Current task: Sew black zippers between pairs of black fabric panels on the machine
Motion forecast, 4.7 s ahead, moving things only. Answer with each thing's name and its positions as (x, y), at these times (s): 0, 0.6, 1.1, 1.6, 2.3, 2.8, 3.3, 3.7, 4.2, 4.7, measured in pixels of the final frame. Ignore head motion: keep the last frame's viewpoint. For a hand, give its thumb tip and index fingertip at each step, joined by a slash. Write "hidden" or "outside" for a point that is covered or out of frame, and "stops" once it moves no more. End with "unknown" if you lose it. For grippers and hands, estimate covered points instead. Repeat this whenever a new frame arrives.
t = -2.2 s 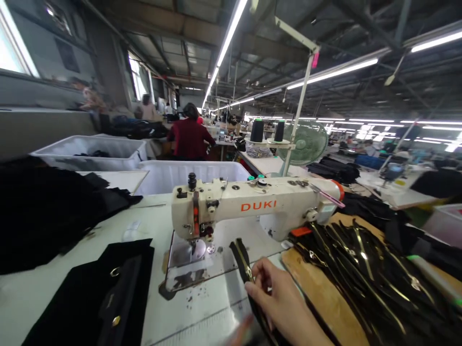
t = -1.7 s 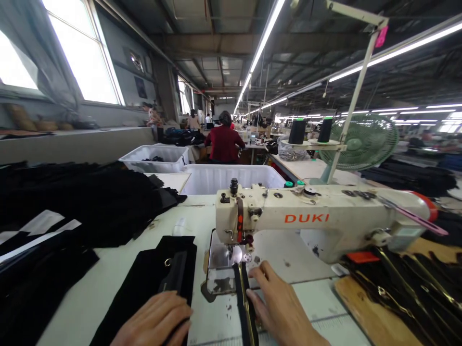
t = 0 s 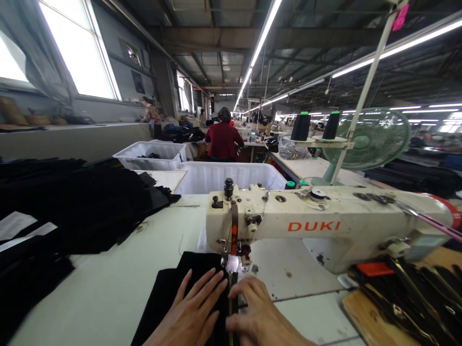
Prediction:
black zipper with gold teeth: (232, 321) (233, 324) (232, 310) (231, 306) (231, 310) (231, 310) (231, 311) (231, 316) (233, 337) (241, 314)
black fabric panel with gold ring: (187, 305) (187, 306) (188, 295) (189, 291) (190, 293) (191, 292) (191, 293) (190, 299) (175, 323) (181, 307)
left hand: (214, 313)/(235, 289) (216, 320)/(231, 283) (214, 310)/(227, 277) (218, 310)/(228, 279) (217, 300)/(229, 270) (217, 299)/(231, 271) (218, 301)/(231, 271) (218, 296)/(230, 267) outside (190, 339)/(202, 339)
right hand: (232, 334)/(227, 335) (238, 309)/(227, 285) (242, 301)/(228, 281) (244, 295)/(228, 280) (242, 295)/(226, 271) (238, 298)/(227, 270) (239, 298)/(227, 271) (243, 296)/(227, 270) outside (268, 343)/(254, 340)

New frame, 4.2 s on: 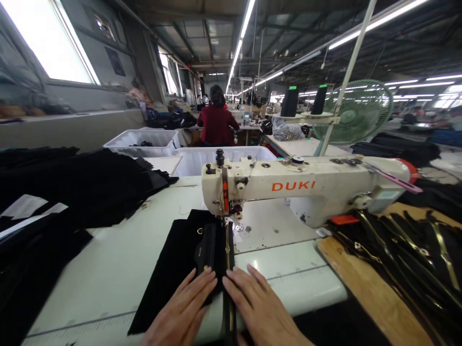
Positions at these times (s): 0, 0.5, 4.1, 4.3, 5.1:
black zipper with gold teeth: (230, 271) (233, 249) (228, 230) (227, 236) (226, 240)
black fabric panel with gold ring: (183, 266) (183, 258) hidden (191, 237) (189, 226)
left hand: (202, 307)/(220, 279) (195, 263)/(205, 267) unknown
right hand: (245, 328)/(225, 278) (253, 262)/(244, 264) (233, 213)/(226, 209) (240, 220)/(233, 213) (235, 240)/(223, 234)

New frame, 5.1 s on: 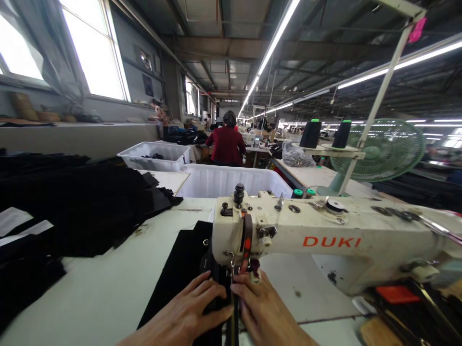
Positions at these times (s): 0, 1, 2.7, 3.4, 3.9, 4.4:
black zipper with gold teeth: (234, 306) (232, 285) hidden (228, 334) (231, 345) (233, 341)
black fabric panel with gold ring: (188, 279) (190, 259) hidden (278, 328) (285, 330) (285, 325)
plain black fabric panel: hidden hidden (49, 259) (173, 326) (179, 330) (180, 324)
left hand: (217, 344)/(241, 311) (213, 345)/(231, 285) (100, 229)/(94, 230) outside outside/(229, 312) (220, 344)/(234, 310)
right hand: (245, 304)/(229, 292) (247, 300)/(229, 282) unknown

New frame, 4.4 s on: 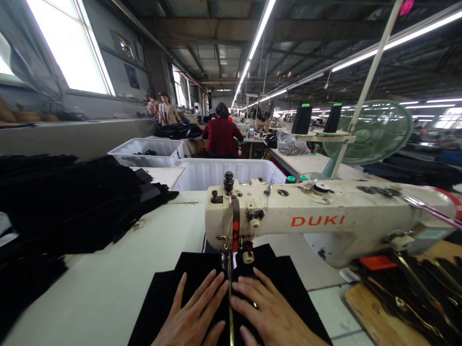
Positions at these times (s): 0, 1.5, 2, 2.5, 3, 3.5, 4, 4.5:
black zipper with gold teeth: (231, 313) (231, 301) (231, 295) (230, 297) (230, 293) (232, 291) (234, 318) (235, 312)
black fabric panel with gold ring: (278, 296) (274, 284) (272, 281) (273, 282) (274, 279) (274, 276) (280, 307) (288, 314)
plain black fabric panel: (182, 303) (185, 292) (186, 286) (186, 286) (187, 284) (188, 284) (182, 320) (171, 341)
left hand: (219, 317)/(231, 287) (221, 310)/(232, 281) (222, 304)/(230, 279) (222, 305)/(230, 280) (220, 297)/(230, 273) (218, 297)/(230, 269) (225, 330)/(233, 288) outside/(220, 343)
right hand: (241, 329)/(228, 302) (241, 306)/(227, 282) (244, 299)/(229, 281) (237, 303)/(229, 281) (240, 298)/(228, 277) (244, 290)/(227, 272) (242, 321)/(230, 291) outside

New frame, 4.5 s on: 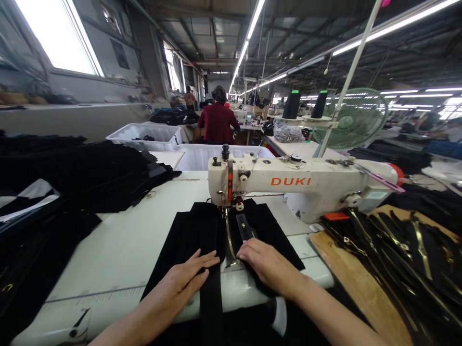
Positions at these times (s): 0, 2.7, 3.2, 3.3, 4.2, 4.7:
black zipper with gold teeth: (230, 240) (225, 219) (224, 213) stops
black fabric panel with gold ring: (265, 240) (257, 222) (256, 213) stops
plain black fabric panel: (187, 253) (193, 217) (195, 208) stops
left hand: (206, 269)/(219, 257) (219, 257)/(229, 231) (215, 239)/(225, 220) (215, 239)/(226, 220) (216, 229)/(228, 222) (217, 227)/(227, 221)
right hand: (243, 258)/(235, 260) (225, 239)/(226, 238) (230, 227)/(223, 220) (233, 225)/(227, 214) (231, 223)/(225, 220) (226, 223)/(226, 224)

